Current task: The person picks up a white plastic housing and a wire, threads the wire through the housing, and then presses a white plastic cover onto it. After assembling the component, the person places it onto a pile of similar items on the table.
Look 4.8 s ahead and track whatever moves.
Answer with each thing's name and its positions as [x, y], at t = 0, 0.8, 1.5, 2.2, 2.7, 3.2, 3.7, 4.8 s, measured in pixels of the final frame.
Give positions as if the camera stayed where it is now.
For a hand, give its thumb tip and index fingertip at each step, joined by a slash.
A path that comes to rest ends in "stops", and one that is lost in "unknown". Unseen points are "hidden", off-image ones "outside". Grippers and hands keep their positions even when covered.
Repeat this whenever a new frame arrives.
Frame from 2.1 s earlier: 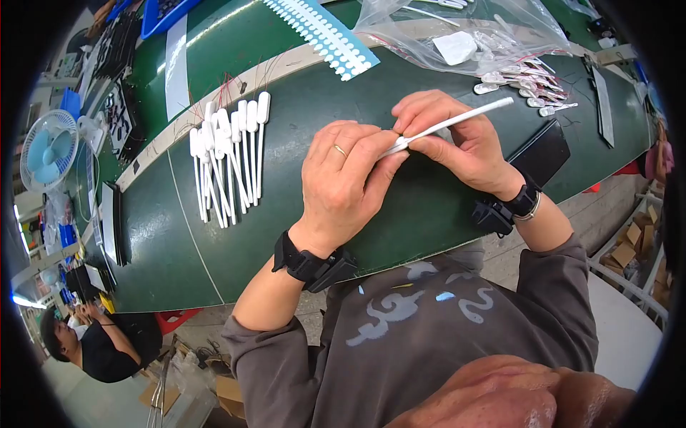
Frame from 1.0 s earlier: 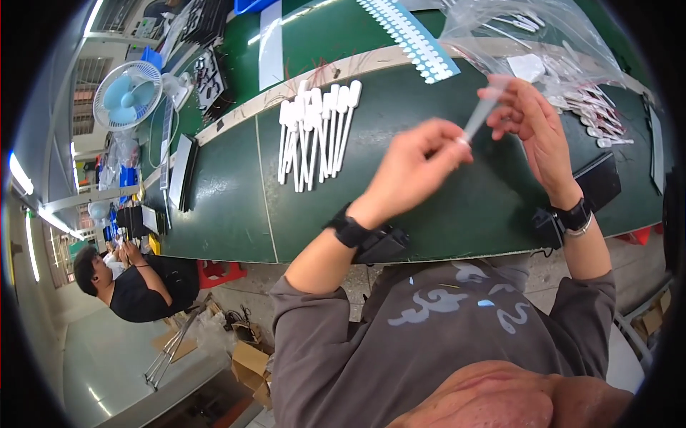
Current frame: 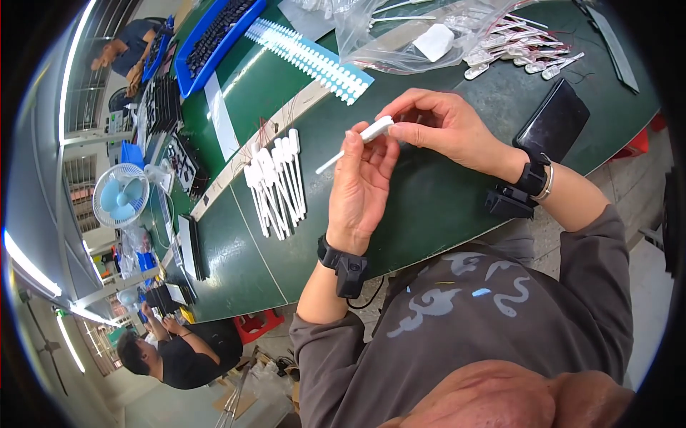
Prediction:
white plastic stick with covered head and wires: [356, 143] [397, 147] [260, 191] hidden hidden hidden hidden hidden
open white plastic housing with red and black wires: hidden hidden hidden hidden hidden hidden [461, 34] [427, 115]
left hand: [347, 131]/[369, 124] [405, 157]/[401, 148] [262, 182]/[255, 180] [313, 154]/[314, 146] [491, 89]/[489, 84] [485, 64]/[472, 56] [467, 37]/[459, 30] [403, 137]/[398, 123]
right hand: [397, 135]/[382, 123] [405, 135]/[397, 129] [402, 118]/[403, 128] [394, 142]/[395, 147] [577, 73]/[564, 74] [575, 82]/[565, 89] [582, 88]/[572, 95] [450, 115]/[433, 99]

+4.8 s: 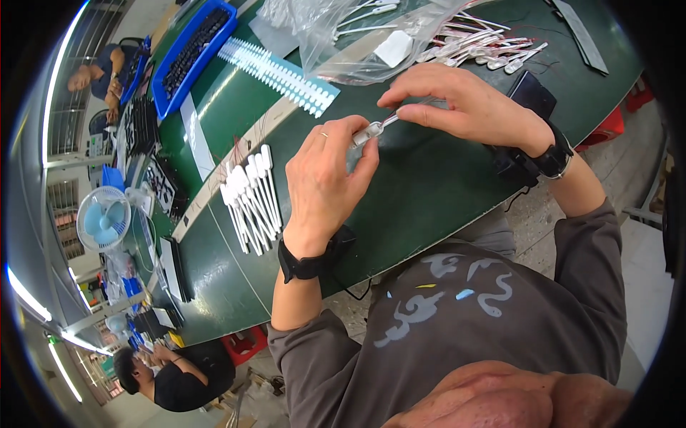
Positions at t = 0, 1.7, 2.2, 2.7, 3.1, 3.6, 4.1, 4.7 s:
open white plastic housing with red and black wires: [390, 120] [354, 97] [348, 92] [352, 91] [359, 95] [375, 92] [393, 137] [380, 118]
left hand: [368, 143]/[363, 130] [331, 121]/[336, 112] [326, 121]/[329, 110] [330, 122]/[334, 108] [339, 124]/[344, 110] [331, 120]/[335, 109] [377, 138]/[388, 124] [377, 137]/[370, 129]
right hand: [412, 117]/[395, 103] [399, 81]/[389, 82] [400, 65]/[386, 68] [402, 68]/[389, 64] [403, 61]/[391, 63] [412, 57]/[404, 59] [407, 76]/[402, 80] [399, 78]/[394, 79]

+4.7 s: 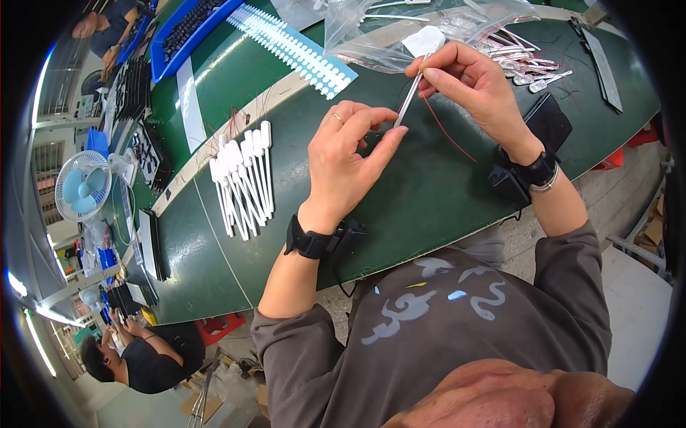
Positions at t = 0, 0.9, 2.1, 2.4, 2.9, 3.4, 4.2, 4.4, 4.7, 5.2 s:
open white plastic housing with red and black wires: [403, 111] [392, 102] [404, 118] [402, 125] [401, 120] [401, 121] [410, 79] [418, 69] [413, 82] [407, 106]
left hand: [395, 130]/[389, 120] [379, 115]/[374, 107] [381, 114]/[383, 107] [388, 118]/[390, 114] [377, 117]/[375, 110] [387, 128]/[381, 127] [366, 108]/[366, 108] [369, 117]/[372, 126] [376, 134]/[371, 134] [390, 121]/[401, 125]
right hand: [433, 74]/[426, 73] [437, 69]/[426, 65] [428, 84]/[419, 81] [422, 94]/[417, 90] [421, 93]/[413, 86] [422, 86]/[414, 80] [459, 46]/[446, 39] [474, 37]/[461, 31] [457, 50]/[447, 43] [440, 69]/[431, 61]

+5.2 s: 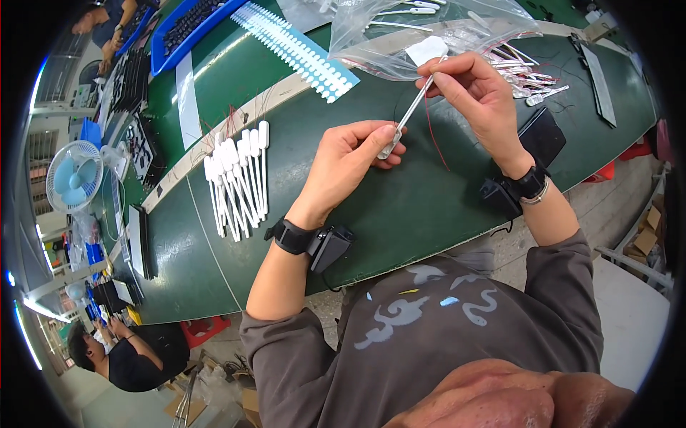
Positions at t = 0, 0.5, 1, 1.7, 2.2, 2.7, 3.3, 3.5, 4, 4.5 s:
open white plastic housing with red and black wires: [408, 113] [399, 112] [404, 103] [401, 98] [397, 103] [396, 103] [397, 103] [398, 100] stops
left hand: [391, 127]/[400, 132] [382, 123]/[393, 130] [378, 121]/[387, 126] [428, 123]/[435, 119] [364, 125]/[365, 120] [356, 127]/[353, 113] [360, 131]/[362, 117] [357, 131]/[359, 122] [354, 129]/[353, 120] [351, 128]/[356, 125]
right hand: [444, 79]/[435, 71] [439, 76]/[430, 69] [442, 73]/[429, 58] stops

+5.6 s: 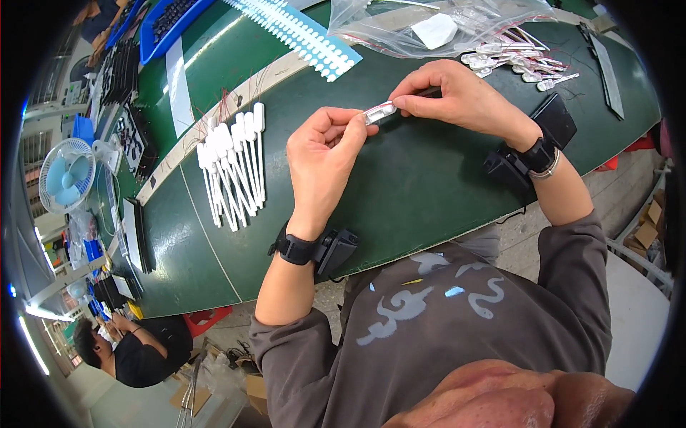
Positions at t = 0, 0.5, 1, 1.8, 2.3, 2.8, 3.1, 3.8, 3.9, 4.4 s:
right hand: [403, 106]/[400, 104] [405, 112]/[404, 108] [402, 116]/[398, 109] [403, 125]/[396, 115] [415, 115]/[405, 106] [411, 113]/[404, 106] [409, 113]/[400, 109] [402, 117]/[397, 126] stops

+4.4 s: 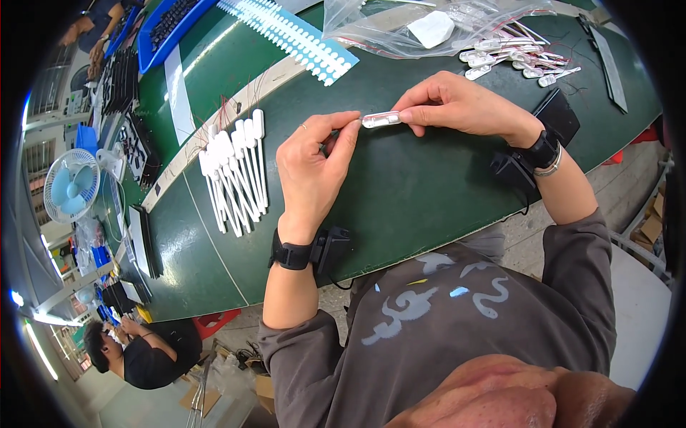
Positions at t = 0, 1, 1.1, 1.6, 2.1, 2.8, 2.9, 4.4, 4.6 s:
left hand: [353, 129]/[353, 118] [374, 133]/[377, 118] [374, 134]/[377, 118] [376, 135]/[375, 121] [376, 133]/[377, 120] [372, 132]/[372, 130] [371, 132]/[371, 129] [373, 124]/[370, 114] [372, 125]/[372, 116]
right hand: [403, 119]/[397, 124] [402, 123]/[396, 125] [402, 123]/[396, 126] [403, 125]/[399, 127] [403, 127]/[401, 130] [402, 135]/[392, 133] [402, 132]/[393, 129] [395, 121]/[388, 116] [395, 122]/[388, 116]

